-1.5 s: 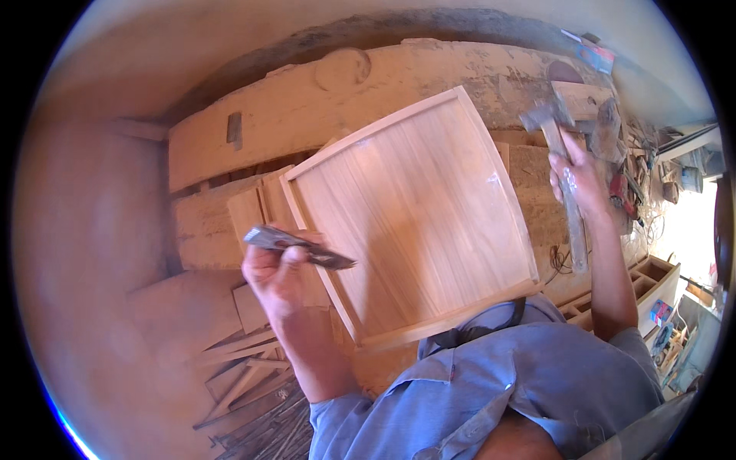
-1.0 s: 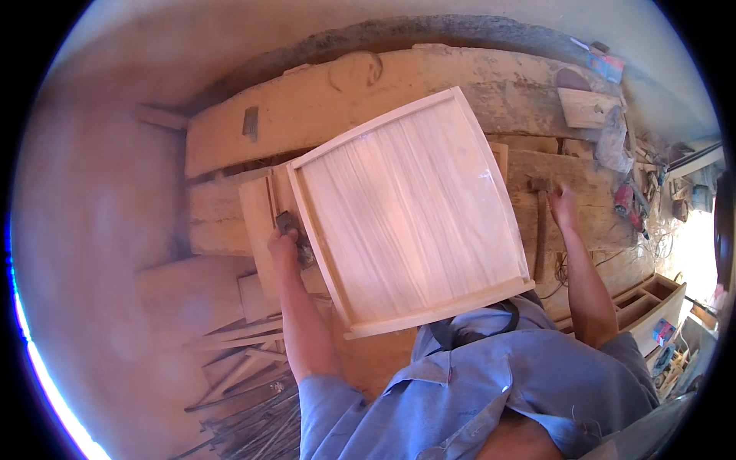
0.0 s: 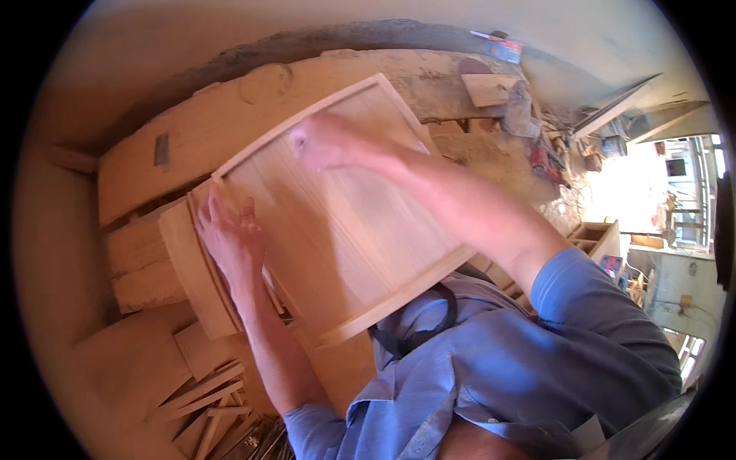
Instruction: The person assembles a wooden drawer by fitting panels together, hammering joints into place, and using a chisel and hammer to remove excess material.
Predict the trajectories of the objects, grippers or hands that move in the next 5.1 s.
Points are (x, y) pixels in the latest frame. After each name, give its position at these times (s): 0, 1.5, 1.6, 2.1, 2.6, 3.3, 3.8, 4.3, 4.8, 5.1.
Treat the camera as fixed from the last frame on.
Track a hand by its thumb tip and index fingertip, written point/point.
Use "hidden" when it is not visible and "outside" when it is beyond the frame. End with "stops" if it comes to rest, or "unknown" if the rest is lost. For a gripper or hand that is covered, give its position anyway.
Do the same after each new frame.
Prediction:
wooden drawer: (339, 213) (349, 205) (359, 205) (391, 215) (370, 226) (504, 235) (612, 266) (504, 328) (463, 388) (460, 374)
left hand: (242, 203)/(216, 186) (280, 340)/(265, 329) (274, 360)/(269, 347) (296, 346)/(291, 318) (365, 314)/(350, 266) (520, 334)/(528, 289) (597, 372)/(620, 354) (521, 355)/(537, 345) (484, 362)/(493, 356) (486, 385)/(493, 379)
right hand: (311, 145)/(310, 151) (426, 275)/(426, 266) (423, 274)/(422, 262) (462, 265)/(462, 239) (494, 266)/(486, 215) (503, 356)/(573, 306) (562, 346)/(565, 328) (476, 369)/(474, 368) (436, 407)/(435, 407) (432, 388)/(427, 393)

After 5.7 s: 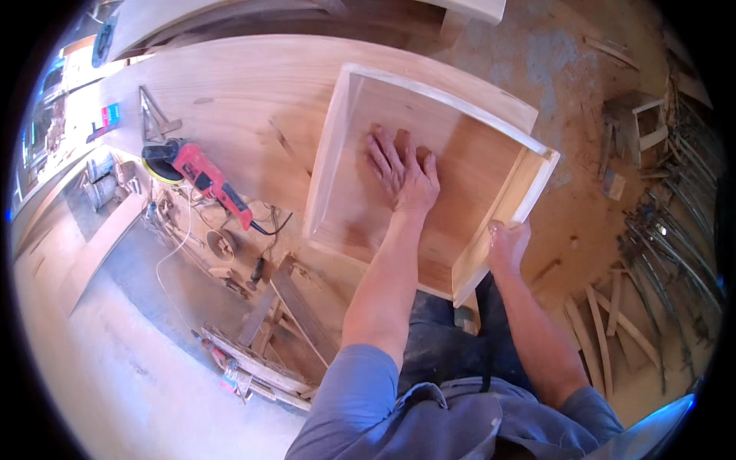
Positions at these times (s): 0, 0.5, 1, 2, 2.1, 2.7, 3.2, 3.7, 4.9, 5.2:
wooden drawer: (425, 182) (427, 181) (413, 185) (438, 191) (432, 189) (421, 149) (418, 151) (416, 151) (421, 147) (406, 162)
left hand: (428, 157)/(403, 134) (428, 156)/(406, 133) (383, 262)/(341, 255) (407, 272)/(394, 252) (402, 263)/(390, 245) (381, 208)/(340, 195) (395, 128)/(362, 119) (395, 128)/(364, 122) (403, 126)/(374, 114) (399, 149)/(375, 139)
right hand: (491, 221)/(505, 207) (487, 222)/(500, 211) (401, 193)/(399, 139) (431, 215)/(414, 172) (460, 209)/(457, 167) (477, 199)/(491, 193) (476, 218)/(497, 208) (475, 222)/(499, 212) (478, 209)/(498, 199) (457, 217)/(473, 205)

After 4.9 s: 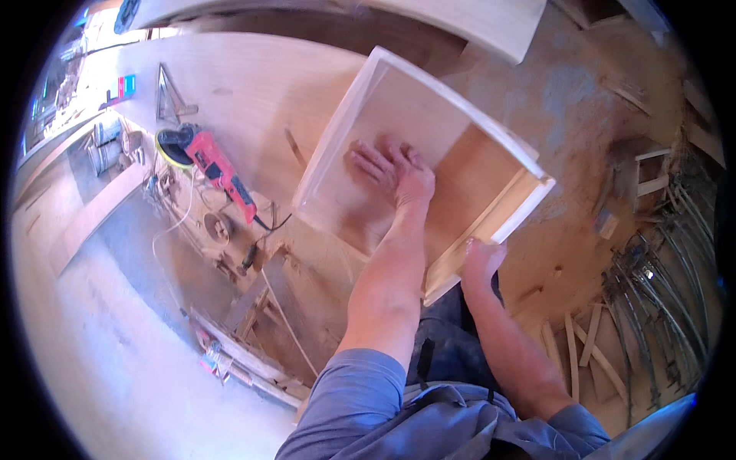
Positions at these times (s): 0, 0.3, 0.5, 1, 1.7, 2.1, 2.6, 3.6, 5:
wooden drawer: (422, 175) (406, 186) (407, 191) (511, 223) (680, 76) hidden hidden hidden hidden
left hand: (409, 153)/(383, 138) (402, 173)/(381, 160) (383, 211)/(365, 186) (392, 296)/(378, 257) (592, 60)/(551, 56) (582, 80)/(545, 77) (322, 147)/(319, 147) unknown
right hand: (467, 237)/(488, 229) (446, 241)/(463, 231) (463, 230)/(471, 232) (559, 271)/(555, 276) (716, 229)/(716, 228) unknown

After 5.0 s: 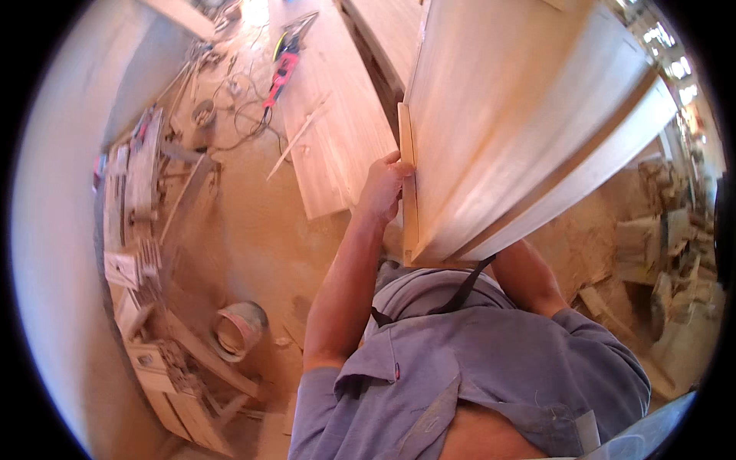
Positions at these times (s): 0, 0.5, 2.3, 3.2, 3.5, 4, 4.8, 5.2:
wooden drawer: (517, 127) (478, 106) (102, 171) (112, 182) (113, 187) (108, 190) (112, 179) (110, 191)
wooden-handled hammer: hidden hidden (170, 227) (170, 227) (158, 222) (157, 215) hidden hidden
left hand: (413, 167)/(421, 156) (381, 189)/(382, 175) (89, 164)/(84, 144) (97, 180)/(91, 164) (96, 179)/(89, 164) (93, 180)/(86, 169) (90, 198)/(81, 188) (90, 201)/(81, 193)
right hand: (488, 179)/(459, 180) (458, 164)/(432, 173) (209, 116)/(209, 125) (182, 210)/(184, 209) (165, 224)/(169, 223) (166, 192)/(170, 192) (144, 223)/(144, 222) (151, 199)/(152, 201)

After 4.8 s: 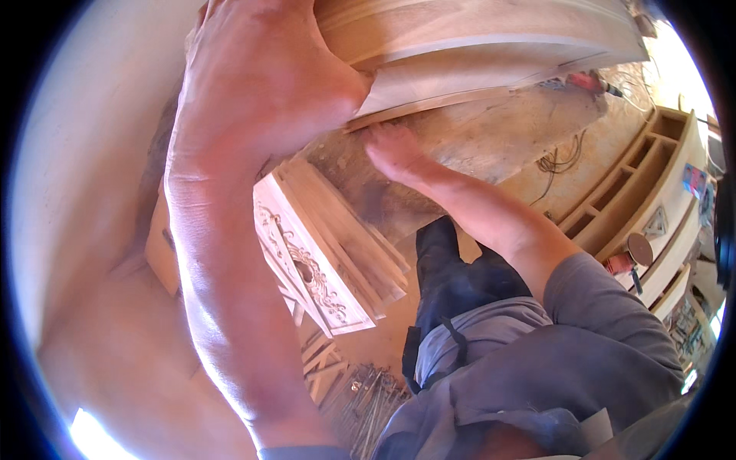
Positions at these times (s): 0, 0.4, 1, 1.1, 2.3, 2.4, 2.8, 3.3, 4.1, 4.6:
wooden drawer: (460, 58) (414, 62) (397, 85) (396, 84) (383, 79) (374, 85) (415, 88) stops
long wooden glue stick: hidden hidden hidden hidden outside outside outside (465, 4) outside outside
left hand: (369, 75)/outside (353, 77)/outside (371, 100)/outside (371, 97)/outside (309, 194)/(269, 83) (313, 207)/(265, 85) outside (452, 14)/(439, 21) outside outside
right hand: (374, 150)/(372, 143) (440, 166)/(434, 162) (412, 166)/(413, 157) (410, 166)/(411, 159) (552, 70)/(547, 66) (543, 42)/(537, 40) (522, 2)/outside (511, 11)/(509, 8) (507, 3)/outside (507, 4)/outside

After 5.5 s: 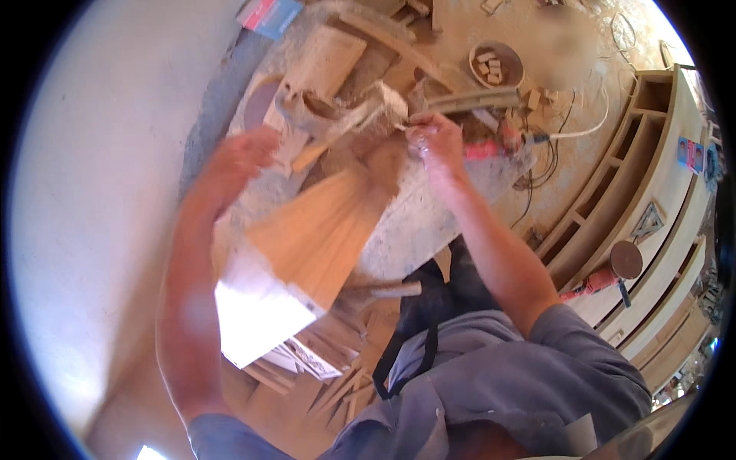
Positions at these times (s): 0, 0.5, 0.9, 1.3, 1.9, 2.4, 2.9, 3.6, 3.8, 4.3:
wooden drawer: (301, 259) (286, 255) (286, 268) (290, 267) (287, 272) (298, 296) (329, 330) (327, 334) (323, 332) (319, 331)
wooden-handled hammer: (386, 291) (386, 291) (386, 291) (386, 291) (409, 305) (450, 324) (444, 317) (404, 289) stops
small wooden wedge: (401, 128) (372, 232) (355, 233) (350, 234) hidden hidden hidden hidden hidden hidden
left hand: (267, 142)/(276, 147) (205, 285)/(205, 266) (200, 283)/(210, 269) (200, 282)/(212, 270) (223, 298)/(225, 271) (251, 344)/(255, 323) (304, 380)/(304, 358) (300, 376)/(285, 349) stops
right hand: (409, 127)/(411, 121) (379, 234)/(380, 230) (359, 236)/(364, 233) (353, 228)/(356, 227) (386, 293)/(383, 284) (462, 337)/(469, 328) (445, 323)/(451, 322) (416, 298)/(425, 292) (417, 303)/(427, 297) (416, 305)/(426, 299)

